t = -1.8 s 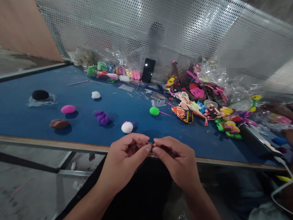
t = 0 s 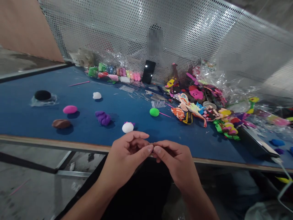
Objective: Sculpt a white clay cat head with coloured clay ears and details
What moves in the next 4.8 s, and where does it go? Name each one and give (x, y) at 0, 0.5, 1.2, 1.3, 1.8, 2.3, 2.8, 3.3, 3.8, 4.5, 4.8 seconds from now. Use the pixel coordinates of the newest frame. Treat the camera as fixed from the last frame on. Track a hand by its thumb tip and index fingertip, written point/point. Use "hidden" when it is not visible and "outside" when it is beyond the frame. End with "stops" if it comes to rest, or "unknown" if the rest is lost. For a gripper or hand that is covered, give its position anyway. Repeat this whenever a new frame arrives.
white clay cat head with purple ears: (128, 127) (128, 127) (128, 127) (127, 128) (130, 129) (131, 132) (132, 133) stops
small brown clay strip: (153, 145) (153, 144) (149, 145) (150, 144) (137, 143) (129, 139) stops
left hand: (153, 145)/(149, 138) (152, 146)/(147, 136) (129, 133)/(124, 118) (131, 131)/(126, 116) (131, 139)/(122, 124) (133, 142)/(120, 128) (134, 142)/(121, 128) (134, 142)/(119, 128) (134, 142)/(122, 128) stops
right hand: (154, 147)/(151, 147) (156, 145)/(152, 144) (152, 145)/(150, 145) (152, 144)/(149, 143) (139, 145)/(138, 141) (130, 145)/(130, 139) (133, 143)/(137, 136) (135, 144)/(138, 138) (134, 144)/(135, 139) (134, 141)/(139, 137) (133, 141)/(137, 139)

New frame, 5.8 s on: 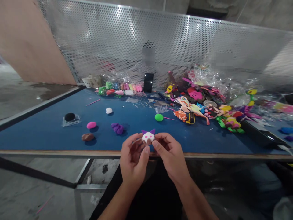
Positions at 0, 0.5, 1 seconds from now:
left hand: (147, 147)/(139, 135) (148, 146)/(144, 137) (147, 143)/(146, 141)

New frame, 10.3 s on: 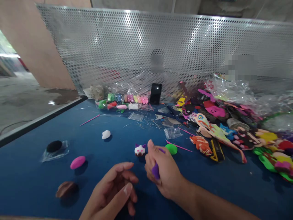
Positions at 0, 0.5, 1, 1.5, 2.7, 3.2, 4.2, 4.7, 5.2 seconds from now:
purple clay lump: (157, 168) (150, 158) (164, 148) (162, 154) hidden (112, 156) stops
black clay lump: (54, 146) (54, 146) (54, 146) (54, 146) (54, 146) (54, 146) (52, 146) (77, 120) hidden
clear plastic wrapper: (55, 153) (55, 153) (55, 153) (55, 153) (55, 153) (55, 153) (58, 153) (83, 128) (106, 109)
left hand: (130, 181)/(133, 167) (127, 174)/(124, 160) (132, 169)/(129, 153) (141, 167)/(131, 140) unknown
right hand: (150, 139)/(155, 165) (145, 155)/(143, 152) (164, 128)/(159, 143) (158, 131)/(157, 149) (136, 179)/(127, 180) (140, 171)/(131, 170) (142, 167)/(136, 168) (141, 165)/(136, 166) (144, 156)/(139, 157)

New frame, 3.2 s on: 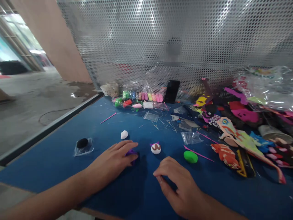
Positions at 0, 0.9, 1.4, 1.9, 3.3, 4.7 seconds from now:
black clay lump: (82, 143) (82, 143) (99, 120) hidden (116, 119) hidden
clear plastic wrapper: (84, 149) (87, 149) (104, 127) (123, 109) (128, 115) hidden
green clay ball: (190, 156) (190, 156) (190, 156) (190, 156) (184, 133) (143, 106)
left hand: (132, 163)/(140, 159) (87, 144)/(87, 137) (100, 120)/(105, 117) (117, 105)/(119, 106) (127, 113)/(125, 110) (161, 99)/(159, 109)
right hand: (163, 180)/(155, 180) (164, 175)/(157, 174) (163, 173)/(157, 172) (165, 164)/(160, 164) (181, 141)/(175, 127) (163, 104)/(154, 107)

